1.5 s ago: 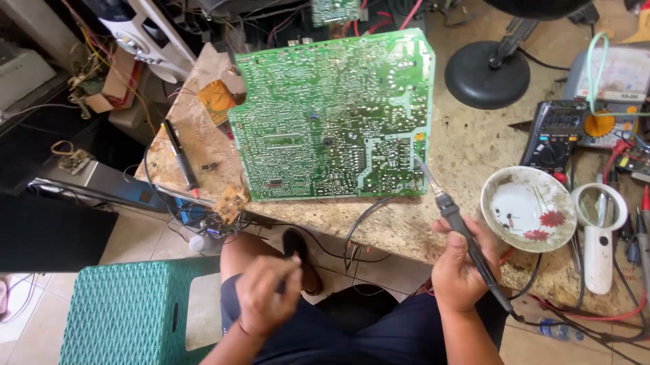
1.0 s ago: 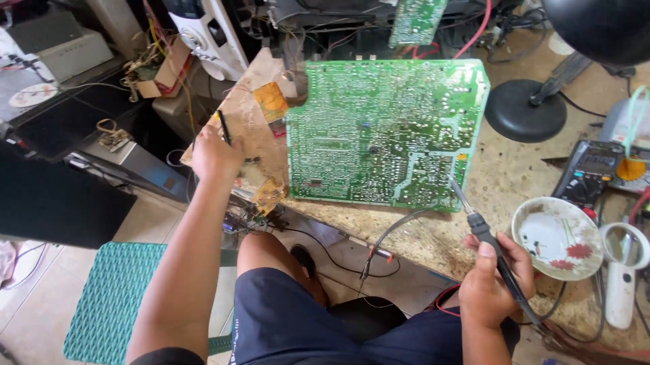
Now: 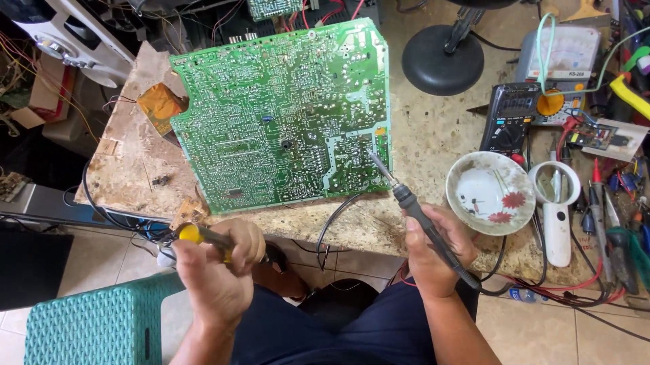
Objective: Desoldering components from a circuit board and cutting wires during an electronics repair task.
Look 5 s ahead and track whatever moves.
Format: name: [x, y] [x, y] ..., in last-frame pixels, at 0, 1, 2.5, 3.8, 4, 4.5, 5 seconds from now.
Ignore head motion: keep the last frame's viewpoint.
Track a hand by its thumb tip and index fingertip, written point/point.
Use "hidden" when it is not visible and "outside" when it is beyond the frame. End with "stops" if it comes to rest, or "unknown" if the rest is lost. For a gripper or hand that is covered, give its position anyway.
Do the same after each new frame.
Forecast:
soldering iron: [419, 218] [406, 220] [406, 219] [397, 218] stops
black and yellow desoldering pump: [215, 241] [263, 127] [263, 140] [268, 112] [273, 110] [275, 107] [260, 133]
red pump nozzle sleeve: [227, 226] [337, 146] hidden [336, 142] [340, 142] [342, 141] [337, 140]
left hand: [179, 251]/[236, 267] [286, 134]/[284, 124] [231, 163]/[301, 182] [292, 117]/[290, 112] [298, 117]/[299, 108] [299, 110]/[305, 112] [269, 145]/[292, 160]
right hand: [411, 222]/[423, 211] [397, 225]/[408, 211] [401, 225]/[413, 212] [391, 229]/[407, 213] [391, 229]/[408, 214] [392, 233]/[408, 216] [390, 231]/[404, 218]

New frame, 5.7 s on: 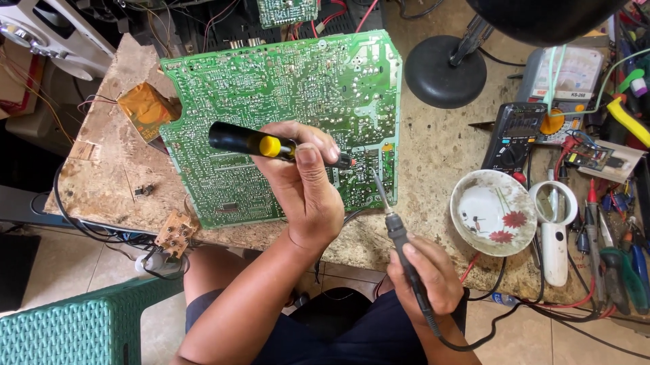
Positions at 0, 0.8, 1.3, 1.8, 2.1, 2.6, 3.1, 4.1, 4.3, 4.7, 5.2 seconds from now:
soldering iron: [403, 251] [393, 247] [393, 248] [393, 247] [393, 247] [401, 248] [396, 246] [395, 244] [396, 243] [398, 243] [455, 230]
black and yellow desoldering pump: [284, 148] [304, 136] [308, 136] [311, 134] [316, 131] [294, 137] [278, 179] [281, 150] [290, 141] [295, 142] [272, 208]
red pump nozzle sleeve: [353, 162] [364, 163] [365, 163] [366, 163] [368, 163] [363, 167] [358, 168] [349, 171] [356, 165] [358, 163] [349, 163]
left hand: [305, 147]/[301, 137] [330, 137]/[323, 129] [333, 137]/[329, 128] [336, 135]/[332, 130] [341, 132]/[337, 124] [322, 136]/[316, 127] [269, 167]/[295, 182] [300, 149]/[290, 133] [309, 137]/[301, 124] [311, 136]/[309, 132] [256, 198]/[290, 227]
right hand: [391, 258]/[407, 251] [383, 253]/[389, 245] [384, 254]/[390, 246] [384, 254]/[390, 244] [384, 254]/[389, 245] [391, 256]/[402, 250] [385, 256]/[400, 244] [385, 254]/[397, 242] [387, 254]/[400, 240] [389, 254]/[400, 241] [436, 238]/[455, 217]

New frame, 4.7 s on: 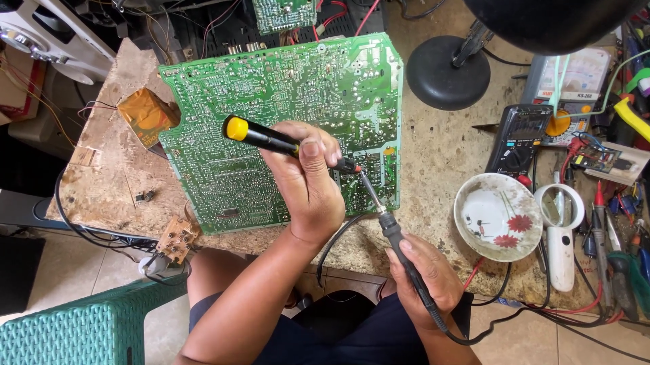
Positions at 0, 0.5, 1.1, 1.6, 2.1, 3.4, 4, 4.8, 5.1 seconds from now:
soldering iron: [399, 247] [457, 234] [440, 221] [410, 252] [399, 250] [403, 249] [391, 256] [382, 342] outside
black and yellow desoldering pump: [292, 147] [269, 216] [267, 190] [262, 203] [263, 197] [278, 160] [274, 161] [290, 289] [286, 320]
red pump nozzle sleeve: [357, 168] [348, 168] [336, 168] hidden hidden [353, 171] [347, 183] [338, 339] outside
left hand: [309, 141]/[307, 137] [252, 207]/[288, 235] [284, 181]/[267, 172] [277, 207]/[280, 192] [264, 196]/[287, 207] [302, 162]/[295, 149] [267, 170]/[287, 154] [247, 250]/[266, 253] [264, 282]/[277, 296]
right hand: [390, 258]/[401, 245] [438, 242]/[457, 221] [415, 220]/[423, 199] [405, 254]/[412, 248] [391, 254]/[405, 239] [392, 258]/[407, 245] [380, 259]/[390, 250] [343, 358]/outside outside

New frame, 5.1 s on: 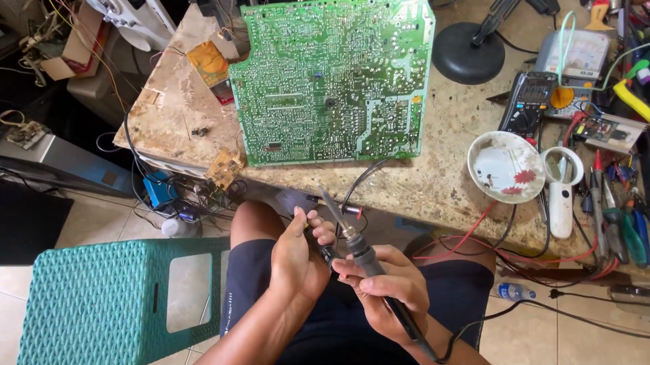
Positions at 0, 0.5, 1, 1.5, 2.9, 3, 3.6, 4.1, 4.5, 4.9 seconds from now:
soldering iron: [376, 272] [453, 281] [440, 247] [428, 239] [421, 241] [423, 242] [405, 252] [463, 229] [467, 164] [473, 159]
black and yellow desoldering pump: [316, 239] [262, 218] [272, 215] [276, 214] [290, 207] [291, 207] [307, 208] [316, 193] [338, 170] [335, 104]
red pump nozzle sleeve: [343, 275] [411, 281] hidden hidden hidden hidden [369, 247] [375, 233] [382, 175] [390, 115]
left hand: [299, 207]/[310, 217] [236, 197]/[240, 201] [250, 191]/[255, 198] [256, 192]/[257, 194] [269, 188]/[274, 195] [270, 188]/[275, 196] [286, 187]/[295, 194] [304, 182]/[312, 173] [319, 168]/[345, 191] [323, 97]/[346, 113]
right hand: [356, 283]/[368, 287] [414, 290]/[440, 292] [398, 247]/[421, 242] [399, 238]/[411, 237] [403, 239]/[406, 244] [405, 241]/[407, 246] [372, 258]/[388, 258] [451, 232]/[475, 219] [458, 170]/[470, 157] [460, 162]/[469, 151]

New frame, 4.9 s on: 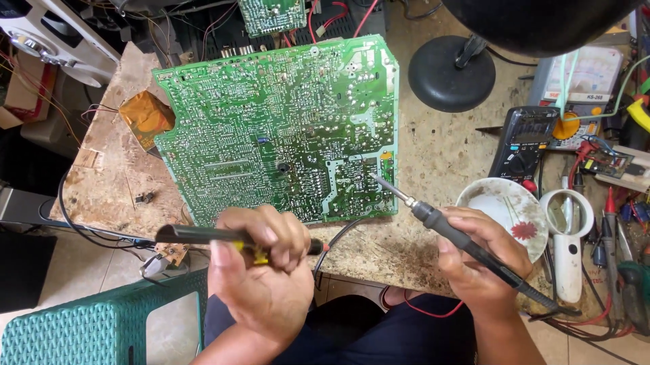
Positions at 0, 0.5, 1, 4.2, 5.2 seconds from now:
soldering iron: [457, 236] [451, 232] [448, 230] outside hidden
black and yellow desoldering pump: [247, 243] [261, 202] [270, 194] [104, 192] [104, 192]
large circuit board: [280, 139] [280, 139] [280, 139] [280, 139] [289, 152]
red pump nozzle sleeve: [326, 246] [344, 182] [344, 173] hidden hidden
left hand: [223, 246]/[268, 245] [280, 199]/[269, 182] [287, 189]/[274, 174] unknown
right hand: [442, 238]/[452, 225] [431, 230]/[438, 215] [428, 227]/[435, 212] outside [407, 177]/[401, 148]

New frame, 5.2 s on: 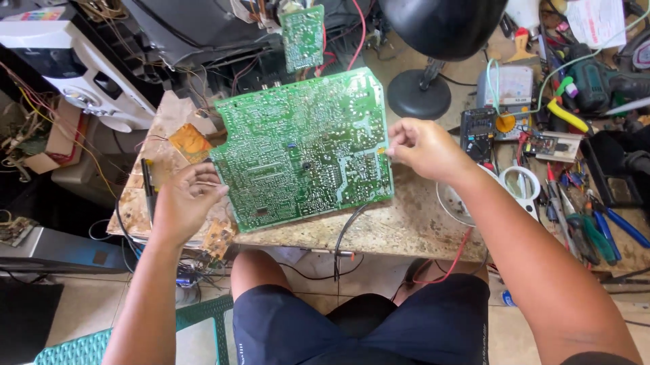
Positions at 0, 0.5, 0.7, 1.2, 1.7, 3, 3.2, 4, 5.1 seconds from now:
large circuit board: [303, 150] [340, 215] [345, 228] [307, 181] [299, 172] stops
green-handled pliers: [591, 235] [591, 235] [591, 235] [591, 235] [591, 235] [589, 227] [582, 228] outside [344, 111]
left hand: [225, 193]/[214, 168] [214, 248]/[220, 251] [228, 271]/[230, 265] [245, 235]/[243, 239] [243, 227]/[243, 226] unknown
right hand: [391, 158]/[385, 139] [452, 176]/[415, 171] [468, 161]/[427, 173] [388, 144]/[382, 115] [420, 128]/[411, 114] [568, 227]/[591, 241] [572, 233]/[586, 248] outside [362, 123]/[373, 123]

